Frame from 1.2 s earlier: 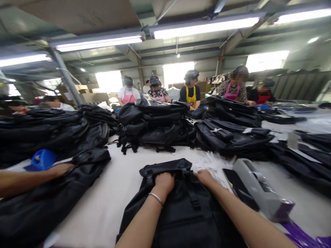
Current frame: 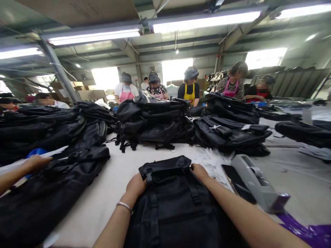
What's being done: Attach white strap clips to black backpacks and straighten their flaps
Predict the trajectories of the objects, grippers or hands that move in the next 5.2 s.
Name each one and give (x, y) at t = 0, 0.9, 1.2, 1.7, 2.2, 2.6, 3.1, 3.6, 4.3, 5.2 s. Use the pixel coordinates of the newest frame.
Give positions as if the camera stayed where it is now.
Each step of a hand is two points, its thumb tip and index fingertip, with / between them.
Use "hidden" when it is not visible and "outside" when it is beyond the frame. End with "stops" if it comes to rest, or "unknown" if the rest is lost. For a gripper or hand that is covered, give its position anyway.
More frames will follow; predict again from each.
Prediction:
black backpack with buckled flap: (176, 214) (177, 220) (178, 219) (181, 217) (184, 223) (183, 221) (178, 222) (183, 230) (182, 228) (171, 239)
left hand: (146, 178)/(145, 177) (146, 179)/(147, 181) (148, 183)/(149, 180) (163, 183)/(162, 172) (182, 178)/(186, 168) (181, 179)/(186, 168) (183, 175)/(188, 168) (183, 176)/(188, 169) (182, 180)/(185, 173) (154, 234)/(152, 243)
right hand: (189, 168)/(191, 170) (193, 168)/(193, 171) (194, 174)/(194, 175) (188, 183)/(183, 169) (202, 210)/(194, 195) (196, 200)/(197, 201) outside (207, 218)/(208, 224) outside (165, 237)/(153, 227)

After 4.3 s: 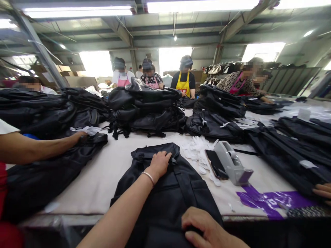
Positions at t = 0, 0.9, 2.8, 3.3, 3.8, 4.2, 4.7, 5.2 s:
black backpack with buckled flap: (163, 194) (153, 201) (162, 198) (162, 191) (162, 188) (162, 188) (159, 194) (160, 186)
left hand: (167, 160)/(170, 155) (139, 199)/(137, 204) (133, 158)/(132, 168) (137, 152)/(127, 151) unknown
right hand: (188, 233)/(184, 230) (148, 200)/(138, 193) (181, 150)/(181, 153) (174, 147)/(179, 144) (177, 145)/(178, 146) (166, 149)/(164, 145) (190, 176)/(189, 165) (195, 163)/(198, 156)

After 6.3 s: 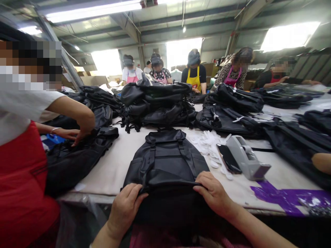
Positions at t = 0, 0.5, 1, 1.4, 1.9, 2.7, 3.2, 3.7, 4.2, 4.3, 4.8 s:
black backpack with buckled flap: (168, 169) (168, 169) (169, 165) (172, 163) (172, 163) (175, 164) (172, 166) (170, 165) (171, 165) stops
left hand: (144, 194)/(143, 186) (136, 191)/(133, 200) (141, 182)/(136, 187) (149, 184)/(149, 178) (192, 174)/(196, 177) (200, 198)/(202, 198) (141, 200)/(141, 179) (132, 195)/(140, 186) (147, 196)/(152, 191) (144, 199)/(152, 191) (161, 201)/(170, 190)
right hand: (195, 185)/(198, 189) (196, 199)/(195, 190) (204, 179)/(200, 177) (205, 179)/(201, 176) (219, 198)/(212, 187) (210, 199)/(197, 183) (204, 189)/(194, 178) (210, 191)/(194, 181) (208, 191)/(195, 181) (209, 191)/(196, 181) (204, 214)/(191, 205)

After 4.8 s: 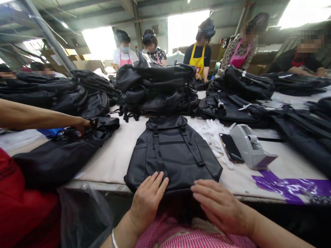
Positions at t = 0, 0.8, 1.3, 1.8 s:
left hand: (159, 191)/(169, 180) (159, 193)/(167, 183) (179, 196)/(175, 178) (191, 182)/(192, 170)
right hand: (204, 204)/(191, 196) (201, 200)/(190, 182) (219, 171)/(212, 169) (214, 161)/(208, 166)

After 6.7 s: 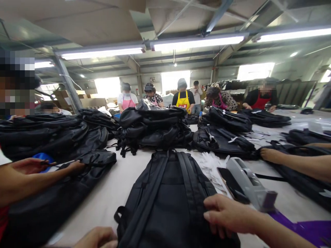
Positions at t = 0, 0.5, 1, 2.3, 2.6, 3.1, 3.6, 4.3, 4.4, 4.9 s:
black backpack with buckled flap: (172, 203) (170, 185) (170, 186) (192, 227) (193, 227) (202, 224) (203, 225) (198, 225) (197, 226) (185, 211)
left hand: (120, 234)/(113, 239) (162, 160)/(161, 155) (162, 160)/(159, 156) (196, 150)/(197, 153) (206, 148)/(220, 158) (197, 134)/(208, 136) (200, 125)/(206, 126) (193, 123)/(200, 127) (189, 124)/(195, 127) (188, 142)/(190, 144)
right hand: (206, 218)/(207, 218) (180, 160)/(180, 154) (179, 161)/(181, 155) (221, 212)/(221, 208) (221, 187)/(222, 194) (224, 177)/(221, 179) (219, 168)/(211, 163) (206, 154)/(210, 162) (208, 157)/(215, 166) (215, 182)/(226, 193)

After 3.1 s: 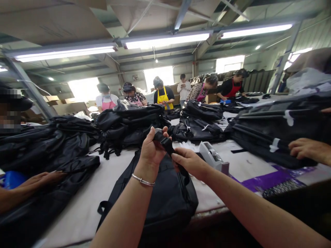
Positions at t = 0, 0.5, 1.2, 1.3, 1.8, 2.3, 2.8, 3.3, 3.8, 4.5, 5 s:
black backpack with buckled flap: (151, 193) (151, 194) (149, 195) (150, 196) (152, 191) (149, 196) (149, 194) (150, 197) (150, 195) (147, 198) (147, 199)
left hand: (153, 128)/(162, 128) (154, 119)/(158, 120) (150, 119)/(155, 121) (149, 119)/(153, 122) (158, 135)/(160, 137) (163, 148)/(164, 150) (155, 140)/(158, 144) (158, 131)/(159, 135) unknown
right hand: (170, 157)/(171, 159) (167, 151)/(164, 149) (157, 142)/(163, 148) (158, 144)/(166, 150) (169, 163)/(178, 169) (179, 183)/(190, 192) (189, 177)/(197, 183) (158, 156)/(162, 161) (174, 177)/(175, 175) (165, 161)/(164, 159) (165, 162)/(166, 162)

